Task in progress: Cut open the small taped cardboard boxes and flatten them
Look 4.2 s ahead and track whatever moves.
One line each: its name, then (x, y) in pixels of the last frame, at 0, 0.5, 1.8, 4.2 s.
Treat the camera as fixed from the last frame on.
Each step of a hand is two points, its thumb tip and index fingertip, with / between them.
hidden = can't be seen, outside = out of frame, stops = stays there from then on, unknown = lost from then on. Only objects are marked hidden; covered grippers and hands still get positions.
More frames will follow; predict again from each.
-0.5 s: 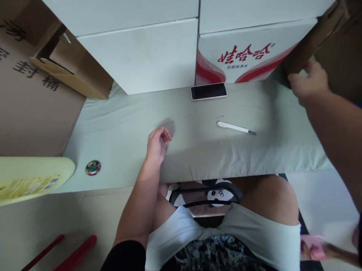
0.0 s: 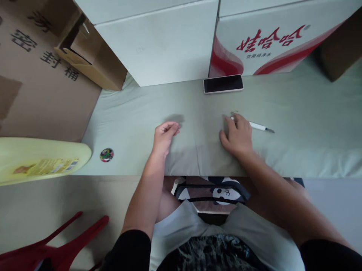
small taped cardboard box: (93, 56) hidden (166, 123) hidden
white utility knife: (253, 125) (253, 125) (247, 123) (236, 126)
right hand: (223, 130)/(226, 117) (220, 132)/(222, 123) (232, 123)/(228, 118) (219, 128)/(214, 110)

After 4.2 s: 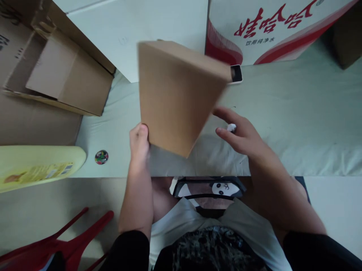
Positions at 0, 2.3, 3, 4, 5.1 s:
white utility knife: (232, 128) (277, 137) (267, 136) (267, 143) (279, 146)
right hand: (213, 130)/(208, 110) (241, 121)/(235, 120) (233, 123)/(231, 124) (238, 133)/(236, 137) (245, 132)/(242, 136)

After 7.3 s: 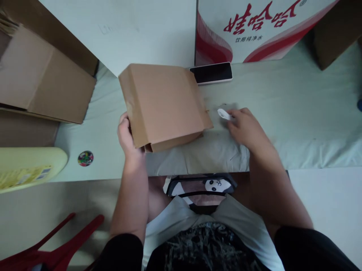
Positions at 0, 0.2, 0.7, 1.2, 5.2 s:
small taped cardboard box: (165, 107) (165, 110) (174, 104) (186, 96) outside
white utility knife: (227, 116) (223, 119) (238, 120) stops
left hand: (123, 115)/(133, 117) (124, 115)/(132, 115) (144, 117)/(146, 123) (145, 123)/(153, 119) (155, 113)/(159, 117)
right hand: (230, 121)/(225, 113) (226, 123)/(222, 116) (196, 139)/(197, 130) (198, 128)/(208, 122) (316, 58)/(354, 35)

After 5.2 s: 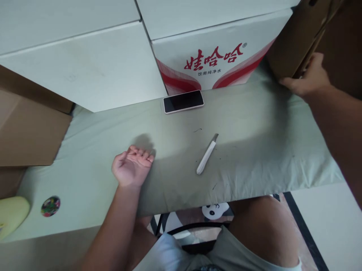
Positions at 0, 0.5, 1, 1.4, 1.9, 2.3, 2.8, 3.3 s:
small taped cardboard box: (300, 41) (294, 39) (277, 71) stops
small taped cardboard box with jagged seam: (29, 129) (29, 129) (29, 129) (29, 129) (26, 127) (25, 127) (164, 140) (175, 157)
white utility knife: (207, 154) (207, 154) (207, 154) (184, 175) (151, 185) (154, 186) (220, 187) hidden
left hand: (125, 152)/(131, 155) (119, 149)/(126, 154) (112, 153)/(119, 159) (66, 177)/(71, 184) outside outside (90, 186)/(69, 188) (124, 195)/(116, 187)
right hand: (276, 82)/(302, 62) (275, 64)/(280, 61) (244, 116)/(250, 107) (193, 165)/(196, 153) (182, 171)/(183, 164) (183, 173)/(180, 158) (211, 139)/(227, 147) (204, 145)/(196, 153)

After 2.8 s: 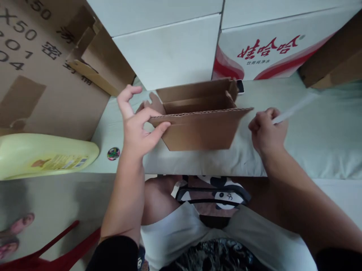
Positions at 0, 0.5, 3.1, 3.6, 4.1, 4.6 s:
small taped cardboard box with jagged seam: (197, 120) (205, 135) (204, 118) (216, 125) (221, 130) (221, 129)
white utility knife: (288, 112) (331, 112) (245, 117) (257, 96) hidden hidden
left hand: (171, 123)/(157, 123) (195, 131)/(193, 124) (188, 113)/(193, 113) (215, 134)/(215, 117) (228, 142)/(226, 123) (223, 142)/(221, 123)
right hand: (260, 107)/(270, 119) (263, 102)/(248, 114) (225, 135)/(223, 125) (246, 109)/(251, 103) unknown

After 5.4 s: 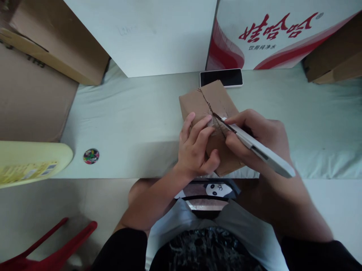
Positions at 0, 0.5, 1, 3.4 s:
small taped cardboard box with jagged seam: (214, 126) (213, 126) (214, 126) (182, 116)
white utility knife: (256, 147) (259, 152) (260, 155) (242, 119)
left hand: (218, 152)/(216, 131) (218, 151)/(217, 130) (218, 151)/(217, 132) (162, 130)/(163, 124)
right hand: (229, 137)/(226, 133) (230, 138)/(228, 135) (232, 143)/(232, 142) (208, 150)/(216, 150)

